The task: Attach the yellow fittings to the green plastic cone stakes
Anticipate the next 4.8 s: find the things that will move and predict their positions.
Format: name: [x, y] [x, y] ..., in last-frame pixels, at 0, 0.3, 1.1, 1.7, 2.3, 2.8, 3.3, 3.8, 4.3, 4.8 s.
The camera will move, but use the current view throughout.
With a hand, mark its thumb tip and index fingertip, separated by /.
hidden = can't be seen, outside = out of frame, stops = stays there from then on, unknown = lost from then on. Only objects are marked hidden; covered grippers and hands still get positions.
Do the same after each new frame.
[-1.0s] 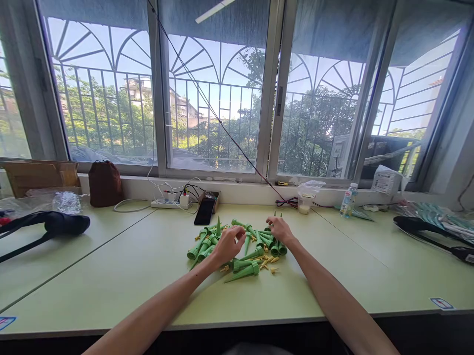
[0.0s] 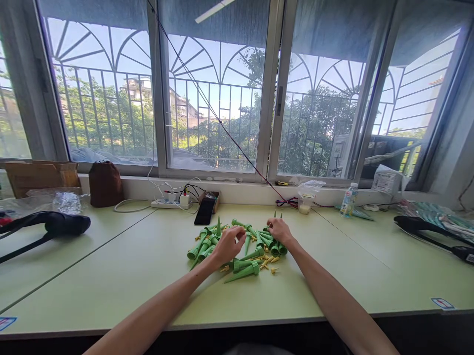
green plastic cone stake: [267, 229] [267, 228] [245, 225] [239, 222] [234, 219] [235, 220] stops
left hand: [246, 235]/[246, 239] [247, 235]/[247, 239] [244, 234]/[246, 219] [245, 230]/[246, 219] [239, 224]/[242, 215] [240, 227]/[243, 217] stops
right hand: [269, 229]/[267, 226] [270, 226]/[267, 225] [249, 223]/[246, 222] [246, 231]/[244, 234] [244, 238]/[241, 237] [240, 241]/[241, 244] [241, 242]/[242, 246] [243, 244]/[240, 244] [245, 234]/[241, 233] [246, 227]/[241, 225]

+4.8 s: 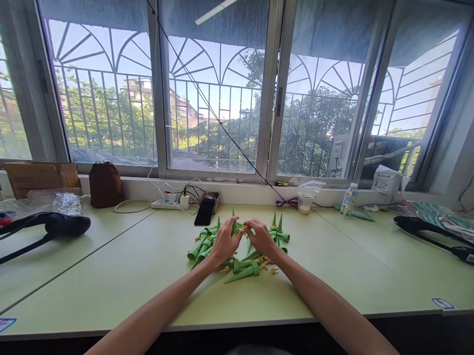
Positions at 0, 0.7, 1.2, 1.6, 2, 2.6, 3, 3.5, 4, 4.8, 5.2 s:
right hand: [246, 227]/[241, 226] [243, 227]/[243, 230] [244, 228]/[242, 231] [244, 228]/[243, 231] [244, 229]/[243, 232] [244, 227]/[245, 233] [244, 227]/[247, 235] [244, 230]/[246, 236] [245, 230]/[247, 238] [244, 229]/[247, 239] [242, 232]/[243, 235]

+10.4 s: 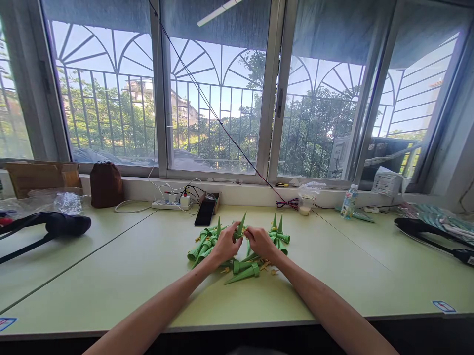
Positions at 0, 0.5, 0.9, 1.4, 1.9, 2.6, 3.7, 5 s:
left hand: [241, 238]/[244, 224] [243, 233]/[244, 223] [242, 230]/[242, 224] [241, 234]/[242, 228] [240, 236]/[241, 232] [240, 236]/[242, 230] [241, 236]/[240, 234] [240, 237]/[239, 237]

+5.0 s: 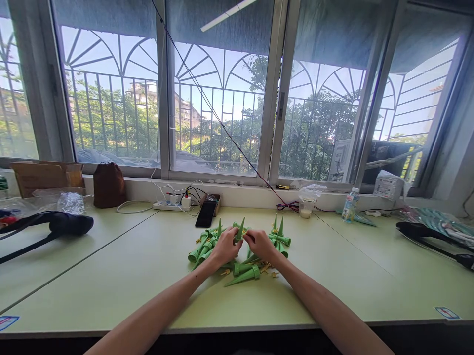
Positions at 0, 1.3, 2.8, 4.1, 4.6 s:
left hand: [241, 239]/[240, 239] [242, 239]/[242, 236] [246, 240]/[250, 225] [247, 237]/[246, 225] [246, 237]/[246, 231]

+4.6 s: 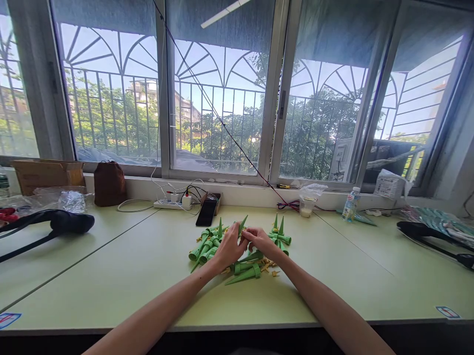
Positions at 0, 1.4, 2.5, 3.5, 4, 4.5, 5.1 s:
left hand: [246, 236]/[247, 230] [244, 242]/[243, 238] stops

